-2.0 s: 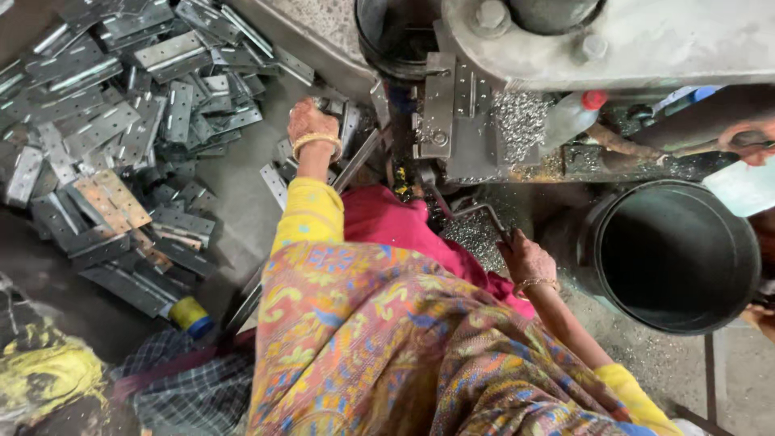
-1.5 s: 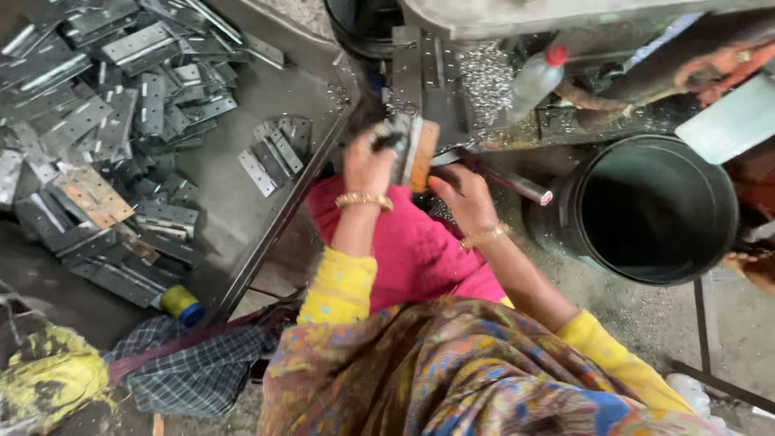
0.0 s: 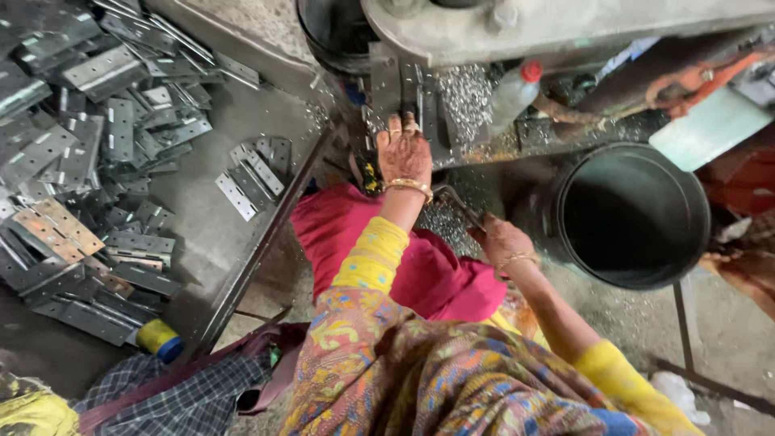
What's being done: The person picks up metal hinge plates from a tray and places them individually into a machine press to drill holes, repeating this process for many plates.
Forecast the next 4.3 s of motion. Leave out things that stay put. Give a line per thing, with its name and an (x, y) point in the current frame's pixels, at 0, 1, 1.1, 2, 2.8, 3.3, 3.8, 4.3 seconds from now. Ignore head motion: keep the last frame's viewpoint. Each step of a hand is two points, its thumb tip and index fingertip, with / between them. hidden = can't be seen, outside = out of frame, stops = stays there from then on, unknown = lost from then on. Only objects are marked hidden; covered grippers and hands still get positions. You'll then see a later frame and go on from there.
rust-stained steel hinge: (411, 111) (414, 99) (411, 98) (427, 120) (412, 127) (406, 110) (405, 105) (390, 95)
left hand: (422, 139)/(416, 129) (419, 120)/(416, 105) (418, 119)/(415, 104) (442, 124)/(434, 116) (416, 153)/(411, 149) (413, 140)/(408, 139) (415, 128)/(410, 117) (413, 128)/(408, 112)
right hand: (471, 230)/(488, 226) (464, 232)/(477, 228) (468, 235)/(483, 233) (465, 228)/(481, 206) (466, 228)/(481, 221) (467, 233)/(483, 232) (460, 235)/(473, 233) (464, 241)/(478, 239)

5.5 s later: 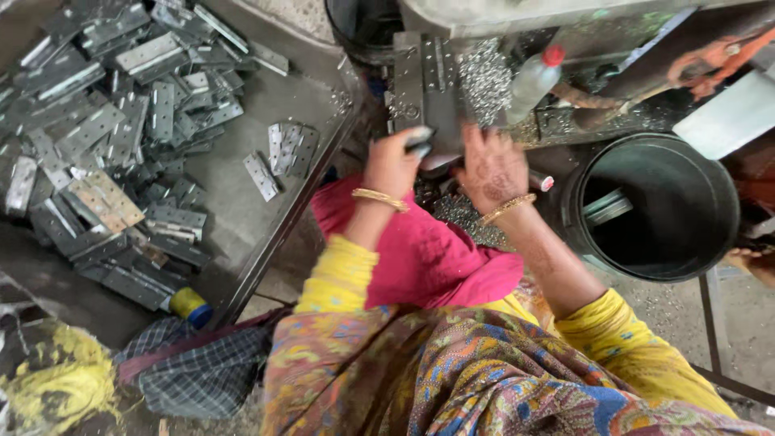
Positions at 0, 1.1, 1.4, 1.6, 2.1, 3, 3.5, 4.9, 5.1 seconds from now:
bent metal press lever: (539, 180) (468, 185) (470, 180) (468, 175) (481, 186) (474, 182) (471, 188) (460, 187) (463, 180)
steel hinge plate: (434, 148) (425, 87) (430, 72) (424, 65) (448, 141) (436, 95) (428, 93) hidden hidden
steel hinge plate: (299, 151) (299, 151) (299, 151) (299, 151) (299, 151) (299, 151) (299, 151) (299, 151) (228, 157)
left hand: (424, 148)/(426, 126) (428, 115)/(419, 101) (437, 99)/(435, 90) (425, 90)/(422, 85) (446, 160)/(447, 144) (439, 122)/(433, 120) (437, 116)/(431, 117) (266, 161)/(260, 162) (287, 172)/(266, 163)
right hand: (457, 176)/(471, 136) (484, 222)/(499, 219) (477, 217)/(493, 217) (486, 217)/(501, 215) (485, 210)/(500, 203) (484, 214)/(499, 215) (493, 209)/(503, 223) (477, 221)/(495, 218) (480, 218)/(497, 216)

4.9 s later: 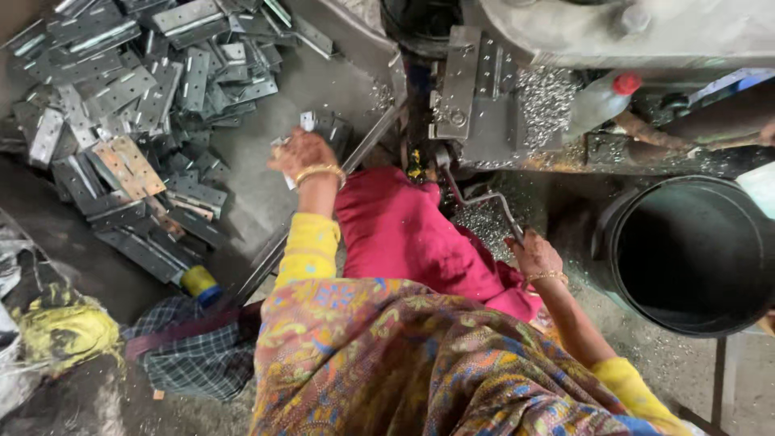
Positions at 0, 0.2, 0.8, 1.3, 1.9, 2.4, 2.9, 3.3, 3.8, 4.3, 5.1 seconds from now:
bent metal press lever: (498, 199) (503, 192) (517, 196) (512, 194) (503, 198) (507, 193) (501, 197) (521, 201) (513, 202) (512, 204) (502, 195)
steel hinge plate: (317, 143) (296, 143) (488, 124) (487, 105) (485, 90) (486, 71) (490, 66) (499, 152) (484, 131) (488, 113) (486, 83)
left hand: (308, 139)/(301, 138) (327, 154)/(308, 141) (489, 149)/(486, 135) (490, 134)/(483, 122) (487, 116)/(483, 112) (487, 91)/(482, 87) (495, 90)/(495, 75) (493, 164)/(494, 154) (484, 152)/(483, 138) (491, 137)/(485, 133) (490, 103)/(484, 103)
right hand: (509, 236)/(527, 236) (512, 234)/(529, 235) (528, 226)/(547, 216) (523, 223)/(541, 222) (509, 235)/(526, 234) (516, 233)/(534, 235) (507, 234)/(524, 236) (516, 228)/(538, 219) (520, 235)/(537, 226) (518, 231)/(534, 230) (511, 235)/(529, 235)

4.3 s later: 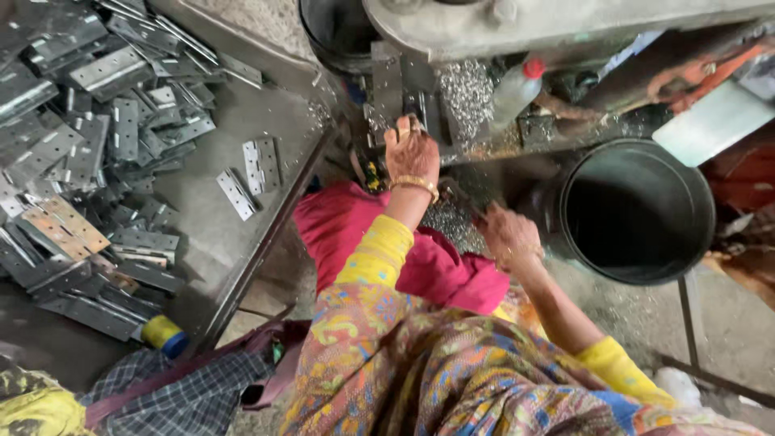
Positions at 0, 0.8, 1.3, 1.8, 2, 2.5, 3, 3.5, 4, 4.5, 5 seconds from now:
bent metal press lever: (463, 199) (452, 191) (448, 197) (447, 190) (452, 194) (451, 185) (461, 194) (452, 195) (451, 187) (453, 186) (448, 195)
steel hinge plate: (418, 119) (409, 92) (397, 90) hidden hidden hidden hidden hidden hidden hidden hidden
steel hinge plate: (262, 163) (262, 163) (262, 163) (239, 164) (248, 163) (312, 125) (416, 112) (410, 109) (401, 96) (405, 85) (403, 81)
left hand: (426, 141)/(419, 138) (417, 110)/(412, 111) (411, 105)/(409, 93) (250, 168)/(224, 151) (262, 176)/(232, 167) (319, 148)/(309, 129) (420, 139)/(415, 134) (419, 134)/(414, 119) (413, 129)/(409, 117) (412, 115)/(408, 109) (417, 102)/(414, 87)
right hand: (474, 223)/(489, 218) (469, 228)/(486, 224) (465, 227)/(477, 221) (468, 227)/(485, 218) (466, 225)/(483, 225) (467, 221)/(482, 221) (479, 219)/(489, 203) (464, 223)/(479, 218) (462, 216)/(476, 209) (467, 217)/(483, 215) (459, 225)/(475, 222)

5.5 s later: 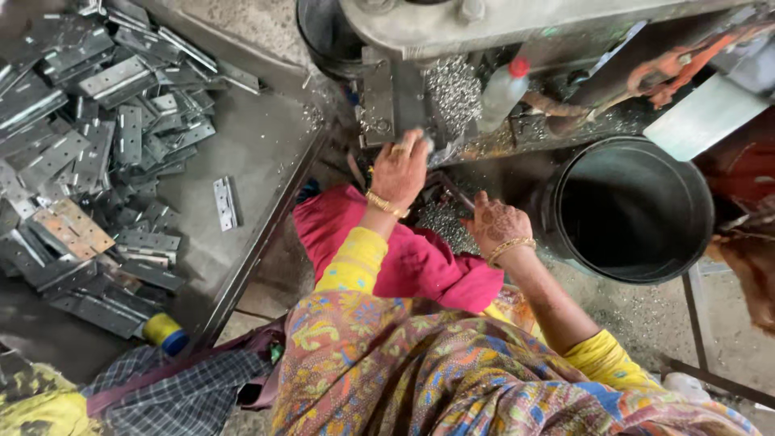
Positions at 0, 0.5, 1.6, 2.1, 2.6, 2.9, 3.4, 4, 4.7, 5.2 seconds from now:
bent metal press lever: (454, 191) (451, 187) (444, 193) (443, 193) (441, 181) (438, 182) (498, 199) (498, 199) (447, 190) (450, 193)
steel hinge plate: (423, 145) (406, 129) (402, 101) (395, 94) hidden hidden hidden hidden hidden hidden
steel hinge plate: (226, 203) (226, 203) (226, 203) (226, 203) (226, 203) (219, 193) (362, 168) (413, 152) (400, 110) (400, 107)
left hand: (425, 151)/(426, 144) (414, 150)/(406, 140) (407, 126)/(403, 122) (402, 116)/(399, 112) (291, 151)/(277, 140) (220, 200)/(204, 193) (362, 178)/(359, 158) (389, 143)/(386, 123) (412, 144)/(405, 136) (410, 132)/(405, 127)
right hand: (464, 218)/(484, 200) (472, 210)/(487, 198) (455, 225)/(472, 222) (460, 226)/(478, 226) (464, 222)/(482, 218) (464, 222)/(481, 220) (406, 204)/(419, 172) (442, 158)/(447, 133) (464, 224)/(480, 224) (467, 222)/(486, 224)

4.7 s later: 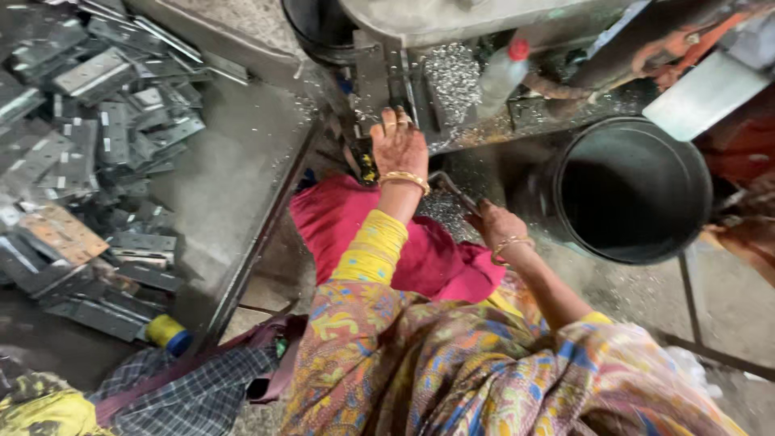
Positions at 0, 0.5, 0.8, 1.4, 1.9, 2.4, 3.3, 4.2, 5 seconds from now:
bent metal press lever: (452, 188) (454, 191) (452, 199) (441, 202) (455, 189) (454, 191) (450, 188) (440, 197) (450, 194)
steel hinge plate: (403, 109) (403, 106) (399, 104) (392, 92) (428, 144) (412, 131) (404, 101) (386, 92) hidden
left hand: (414, 142)/(408, 134) (413, 130)/(407, 125) (407, 126)/(403, 121) (405, 109)/(401, 98) (420, 148)/(423, 138) (416, 155)/(411, 149) (411, 136)/(408, 128) (405, 103)/(405, 101) (245, 101)/(230, 100)
right hand: (468, 221)/(484, 221) (470, 220)/(490, 221) (465, 224)/(483, 223) (462, 234)/(471, 232) (462, 213)/(481, 207) (469, 210)/(484, 203) (469, 219)/(485, 217) (459, 228)/(475, 226) (478, 234)/(492, 233)

